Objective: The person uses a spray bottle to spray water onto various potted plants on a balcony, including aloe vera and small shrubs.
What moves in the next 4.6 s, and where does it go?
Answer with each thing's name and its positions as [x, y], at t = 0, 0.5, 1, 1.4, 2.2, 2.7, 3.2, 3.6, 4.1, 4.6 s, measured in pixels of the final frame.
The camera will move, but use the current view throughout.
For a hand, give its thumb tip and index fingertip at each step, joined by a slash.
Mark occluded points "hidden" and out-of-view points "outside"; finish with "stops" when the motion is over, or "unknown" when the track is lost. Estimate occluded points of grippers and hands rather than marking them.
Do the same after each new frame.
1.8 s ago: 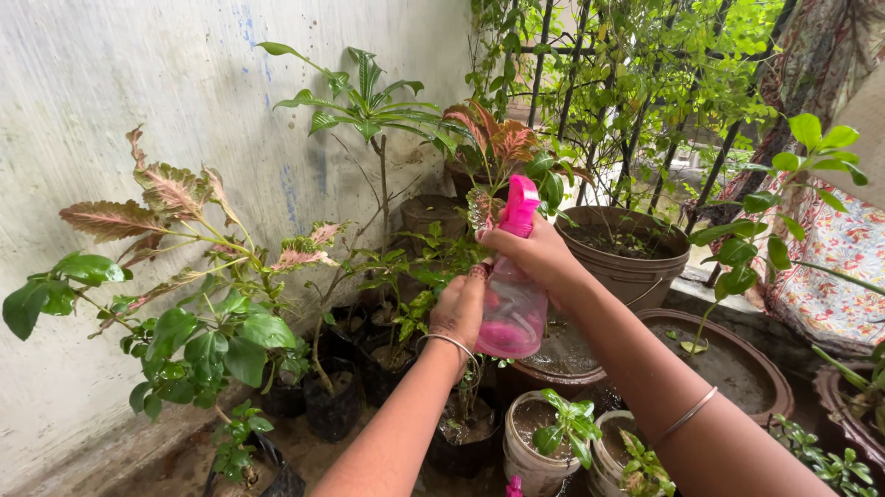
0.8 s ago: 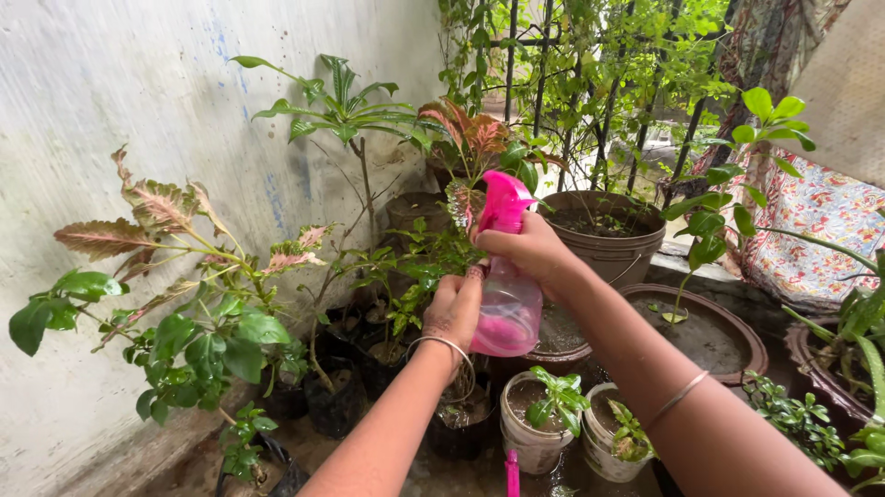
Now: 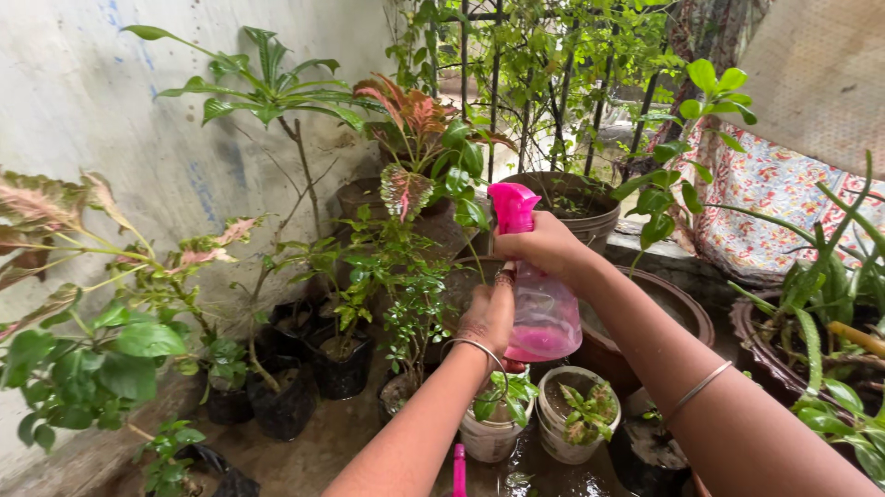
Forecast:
clear pink spray bottle: [534, 283] [556, 278] [568, 257] [588, 260] [488, 228] [493, 234] [500, 234] [505, 240] [531, 250] [547, 253]
left hand: [507, 271]/[498, 290] [529, 263]/[520, 289] [554, 239]/[540, 277] [568, 248]/[560, 271] [460, 213]/[458, 243] [469, 224]/[466, 246] [477, 223]/[474, 250] [481, 229]/[483, 255] [509, 240]/[502, 264] [524, 242]/[520, 266]
right hand: [499, 247]/[499, 246] [527, 241]/[526, 227] [556, 209]/[561, 200] [572, 214]/[580, 193] [463, 184]/[467, 184] [474, 191]/[477, 195] [475, 197]/[479, 195] [482, 201]/[485, 199] [508, 211]/[513, 216] [522, 213]/[529, 217]

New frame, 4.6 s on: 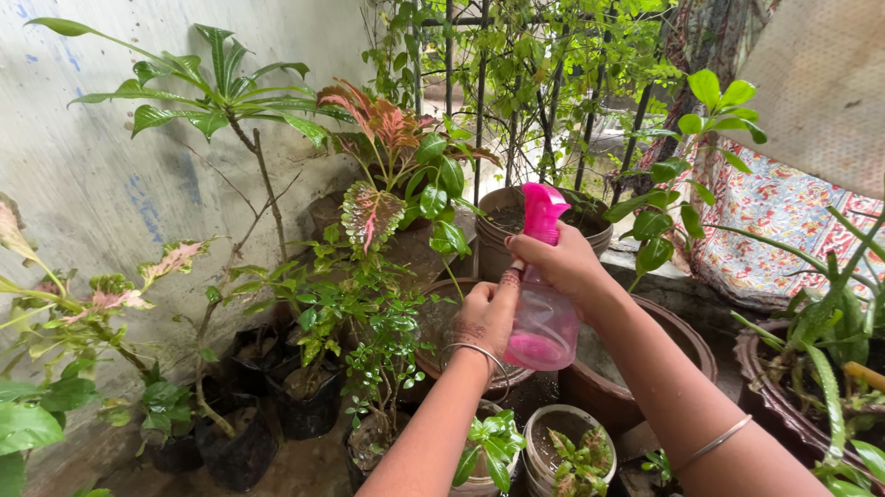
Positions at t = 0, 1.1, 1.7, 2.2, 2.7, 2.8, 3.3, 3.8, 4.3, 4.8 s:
clear pink spray bottle: [542, 289] [557, 295] [559, 290] [543, 283] [496, 278] [498, 277] [527, 280] [598, 269] [702, 257] [742, 257]
left hand: [515, 275]/[510, 301] [524, 275]/[523, 300] [529, 269]/[530, 297] [519, 263]/[523, 280] [464, 265]/[473, 282] [463, 262]/[477, 279] [492, 261]/[497, 286] [554, 247]/[559, 279] [664, 215]/[663, 257] [682, 220]/[679, 263]
right hand: [513, 244]/[521, 247] [531, 250]/[535, 238] [537, 244]/[548, 242] [520, 236]/[531, 231] [467, 224]/[475, 222] [469, 224]/[480, 224] [501, 227]/[513, 227] [581, 207]/[590, 206] [705, 177]/[706, 169] [752, 178]/[766, 170]

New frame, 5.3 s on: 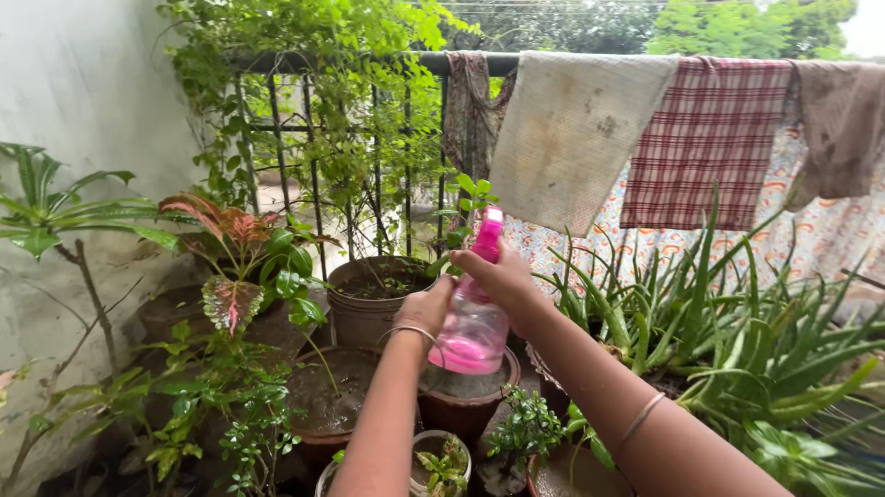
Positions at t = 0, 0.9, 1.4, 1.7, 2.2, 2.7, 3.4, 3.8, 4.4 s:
clear pink spray bottle: [476, 302] [491, 332] [481, 324] [479, 321] [485, 313] [498, 316] [517, 320] [523, 322] [514, 310]
left hand: [449, 277]/[448, 308] [461, 316]/[474, 324] [454, 315]/[463, 330] [452, 311]/[461, 327] [459, 305]/[465, 323] [473, 307]/[475, 326] [494, 308]/[492, 327] [496, 309]/[497, 329] [489, 298]/[503, 311]
right hand: [456, 257]/[470, 258] [483, 290]/[485, 283] [466, 286]/[470, 276] [466, 287]/[473, 287] [469, 283]/[476, 281] [479, 286]/[481, 279] [500, 290]/[505, 285] [504, 294]/[508, 287] [498, 277]/[506, 271]

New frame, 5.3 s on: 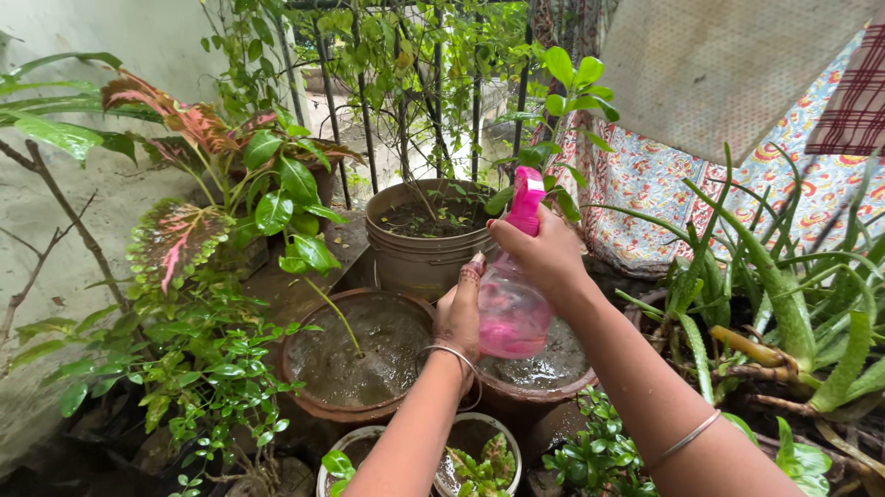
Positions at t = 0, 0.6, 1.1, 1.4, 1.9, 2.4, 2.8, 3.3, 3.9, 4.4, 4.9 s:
clear pink spray bottle: [517, 275] [535, 276] [570, 283] [597, 279] [623, 285] [636, 297] [653, 281] [601, 260] [553, 257] [555, 264] [582, 268]
left hand: [469, 258]/[491, 258] [492, 263]/[505, 278] [528, 264]/[543, 271] [551, 260]/[568, 277] [580, 269]/[589, 289] [595, 272]/[608, 294] [637, 270]/[620, 286] [576, 252]/[572, 269] [526, 254]/[526, 265] [528, 258]/[526, 277] [556, 262]/[549, 277]
right hand: [494, 226]/[508, 226] [508, 227]/[519, 220] [543, 239]/[553, 241] [576, 231]/[581, 228] [606, 236]/[607, 232] [617, 250]/[623, 249] [635, 228]/[639, 231] [579, 220]/[583, 216] [534, 196]/[536, 210] [533, 206]/[538, 212] [556, 212]/[557, 219]

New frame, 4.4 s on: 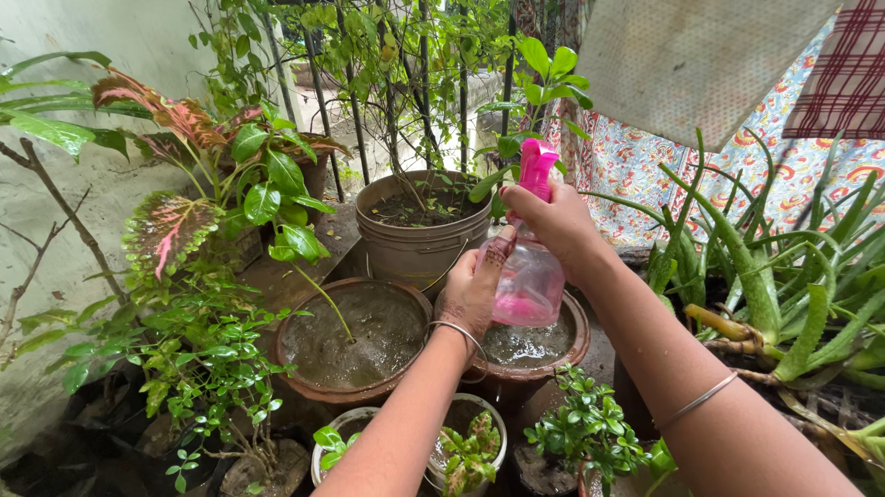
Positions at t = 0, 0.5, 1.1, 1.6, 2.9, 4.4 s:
clear pink spray bottle: [531, 246] [556, 249] [601, 264] [632, 264] [755, 270] [823, 279]
left hand: [504, 240]/[505, 259] [531, 243]/[528, 259] [580, 256]/[570, 282] [620, 257]/[607, 273] [753, 271]/[694, 285] [809, 256]/[762, 293]
right hand: [508, 190]/[514, 197] [530, 195]/[533, 203] [573, 211]/[579, 221] [609, 215]/[612, 215] [733, 216]/[736, 220] [796, 221]/[802, 227]

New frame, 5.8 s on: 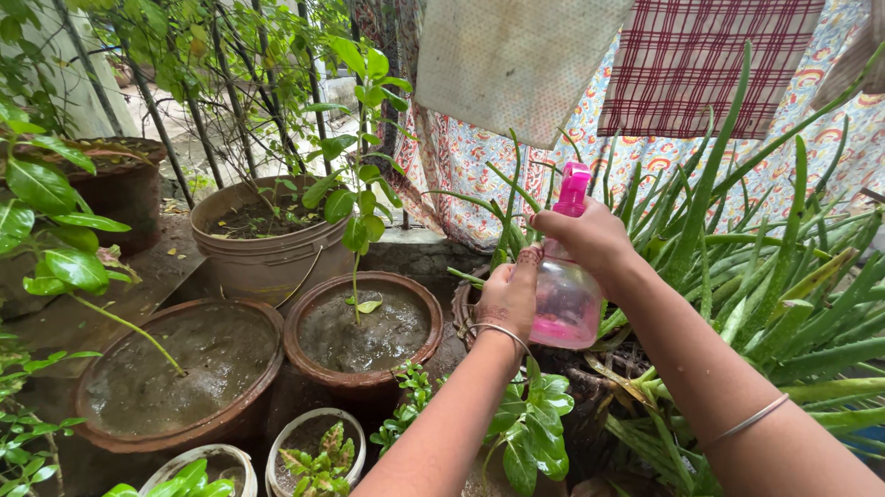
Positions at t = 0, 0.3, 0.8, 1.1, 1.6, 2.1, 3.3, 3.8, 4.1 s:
clear pink spray bottle: [566, 268] [574, 271] [583, 277] [584, 278] [565, 275] [530, 264] [585, 266] [608, 271] [603, 279]
left hand: [534, 247]/[536, 281] [546, 254]/[538, 284] [552, 258]/[550, 290] [557, 262]/[547, 289] [536, 259]/[527, 288] [505, 248]/[495, 276] [556, 254]/[549, 271] [586, 259]/[572, 284] [581, 264]/[569, 286]
right hand: [538, 222]/[555, 220] [543, 227]/[557, 226] [557, 232]/[574, 232] [559, 231]/[569, 240] [542, 227]/[553, 231] [504, 218]/[511, 222] [566, 223]/[577, 227] [580, 224]/[581, 226] [576, 231]/[583, 236]

